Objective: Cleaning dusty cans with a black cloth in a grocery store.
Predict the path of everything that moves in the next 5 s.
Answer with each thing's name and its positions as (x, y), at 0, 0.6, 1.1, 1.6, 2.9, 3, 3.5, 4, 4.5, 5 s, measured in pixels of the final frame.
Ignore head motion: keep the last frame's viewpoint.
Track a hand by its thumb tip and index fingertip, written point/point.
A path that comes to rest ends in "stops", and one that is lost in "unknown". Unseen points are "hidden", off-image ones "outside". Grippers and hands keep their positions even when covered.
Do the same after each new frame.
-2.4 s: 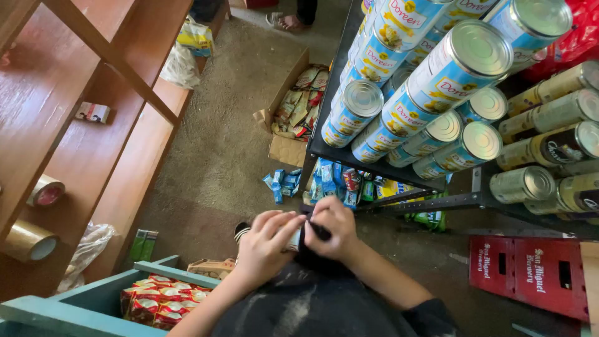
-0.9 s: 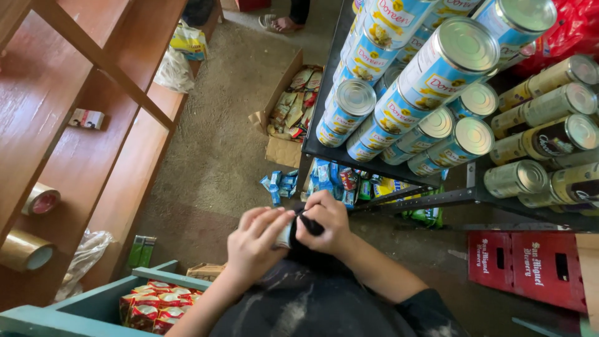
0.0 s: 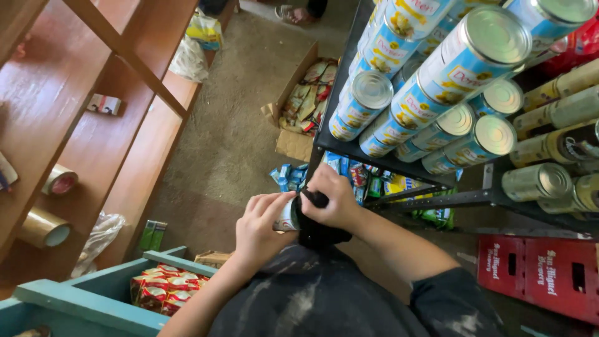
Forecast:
small tin can: (286, 216) (294, 222) (296, 219) (297, 223) (299, 220) (299, 216) (301, 223) (296, 217) (301, 223) (297, 214)
left hand: (292, 228)/(293, 190) (295, 233)/(302, 199) (297, 231)/(303, 199) (296, 233)/(307, 204) (300, 227)/(312, 199) (299, 224)/(310, 194) (300, 231)/(312, 204) (296, 224)/(307, 199) (297, 225)/(313, 203) (295, 222)/(306, 196)
right hand: (297, 201)/(308, 202) (305, 217)/(313, 219) (311, 199)/(321, 202) (306, 212)/(315, 214) (305, 212)/(316, 211) (310, 202)/(322, 201) (308, 215)/(316, 213) (311, 207)/(321, 208) (307, 214)/(316, 213) (302, 222)/(313, 221)

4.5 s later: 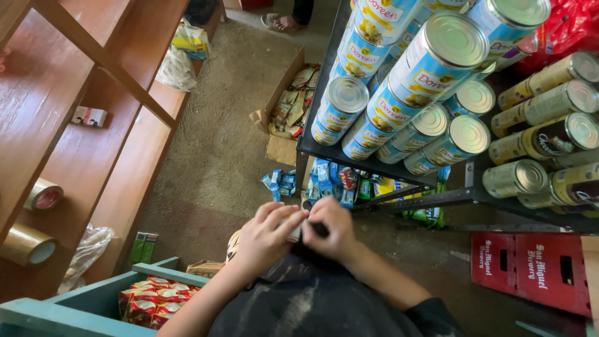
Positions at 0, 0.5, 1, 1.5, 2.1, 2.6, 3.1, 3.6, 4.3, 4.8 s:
right hand: (300, 222)/(308, 222) (295, 230)/(306, 229) (307, 210)/(317, 212) (292, 236)/(303, 232) (292, 240)/(304, 228) (303, 213)/(313, 211) (306, 227)/(313, 223) (301, 247)/(309, 232) (299, 231)/(308, 221) (299, 217)/(309, 216)

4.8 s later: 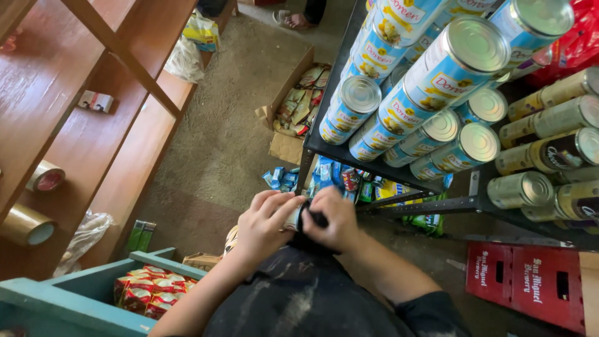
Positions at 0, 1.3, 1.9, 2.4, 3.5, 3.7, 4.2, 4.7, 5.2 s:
small tin can: (292, 218) (289, 215) (287, 215) (298, 223) (288, 213) (293, 222) (286, 213) (291, 215) (279, 207)
black cloth: (313, 227) (310, 224) (310, 222) (321, 229) (312, 224) (315, 226) (306, 223) (315, 223) (299, 221)
left hand: (292, 225)/(301, 198) (287, 222)/(296, 194) (287, 221)/(296, 193) (300, 233)/(308, 204) (287, 219)/(295, 192) (292, 227)/(301, 199) (284, 216)/(294, 193) (290, 221)/(298, 195) (279, 212)/(285, 187)
right hand: (300, 212)/(311, 212) (294, 217)/(305, 216) (300, 210)/(309, 209) (310, 208)/(316, 206) (299, 204)/(308, 204) (301, 208)/(310, 207) (287, 219)/(299, 216) (303, 195)/(310, 196) (286, 215)/(295, 213)

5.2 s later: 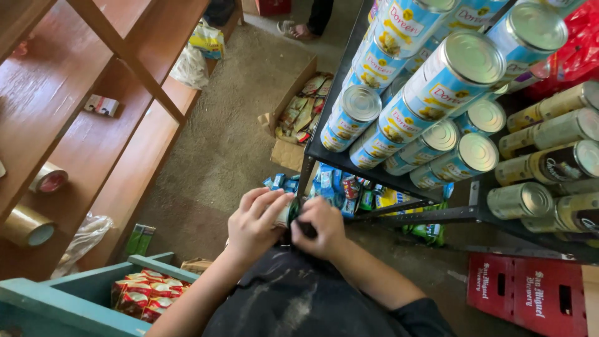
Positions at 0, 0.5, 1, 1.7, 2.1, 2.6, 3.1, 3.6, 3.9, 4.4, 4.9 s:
small tin can: (284, 214) (294, 219) (290, 216) (302, 222) (304, 229) (298, 220) (301, 226) (300, 221) (298, 223) (299, 230) (300, 224)
black cloth: (303, 229) (317, 228) (308, 229) (318, 231) (324, 228) (315, 235) (324, 235) (317, 238) (318, 236) (323, 239) (318, 240)
left hand: (283, 220)/(290, 195) (292, 227)/(304, 202) (289, 223)/(299, 198) (302, 226)/(312, 204) (305, 239)/(315, 210) (297, 228)/(307, 204) (300, 235)/(312, 207) (296, 229)/(308, 204) (294, 230)/(305, 205) (297, 239)/(309, 211) (299, 228)/(309, 206)
right hand: (290, 223)/(300, 222) (308, 201)/(316, 202) (293, 223)/(303, 219) (300, 240)/(312, 228) (313, 222)/(321, 212) (299, 235)/(308, 228) (317, 209)/(325, 208) (301, 234)/(311, 230) (302, 229)/(311, 226) (314, 216)/(321, 215) (302, 226)/(311, 224)

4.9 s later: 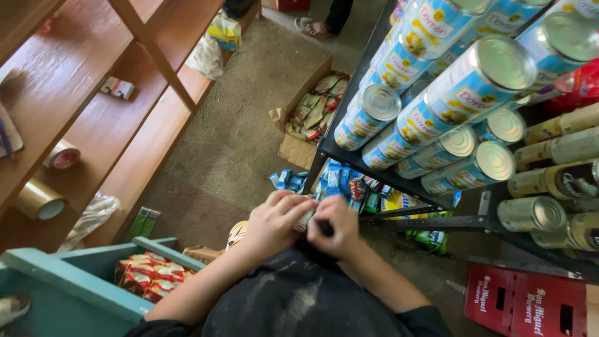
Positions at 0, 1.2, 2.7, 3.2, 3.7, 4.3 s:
small tin can: (304, 218) (293, 216) (293, 221) (290, 218) (294, 219) (299, 219)
black cloth: (321, 236) (313, 233) (317, 225) (306, 229) (316, 227) (321, 229)
left hand: (303, 222)/(315, 201) (290, 223)/(302, 197) (293, 229)/(303, 201) (291, 221)/(304, 200) (294, 227)/(305, 200) (298, 223)/(313, 201)
right hand: (307, 221)/(316, 219) (310, 213)/(316, 209) (306, 206)/(314, 202) (290, 229)/(301, 222) (306, 205)/(315, 205) (308, 209)/(317, 209)

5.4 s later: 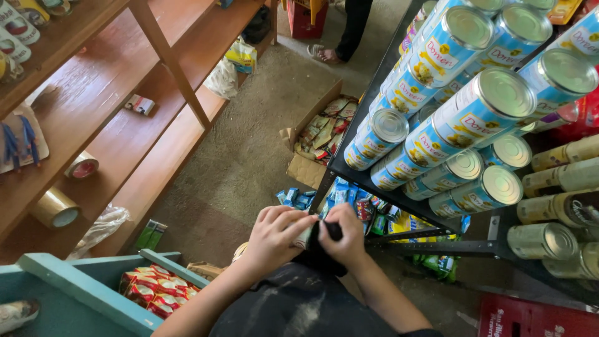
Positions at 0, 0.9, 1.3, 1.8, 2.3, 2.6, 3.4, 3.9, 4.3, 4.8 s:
right hand: (320, 222)/(327, 223) (317, 217)/(325, 219) (317, 219)/(325, 220) (304, 235)/(314, 234) (318, 216)/(325, 218) (312, 218)/(323, 217) (304, 243)/(315, 241) (316, 218)/(325, 220) (313, 219)/(322, 219) (307, 235)/(318, 233)

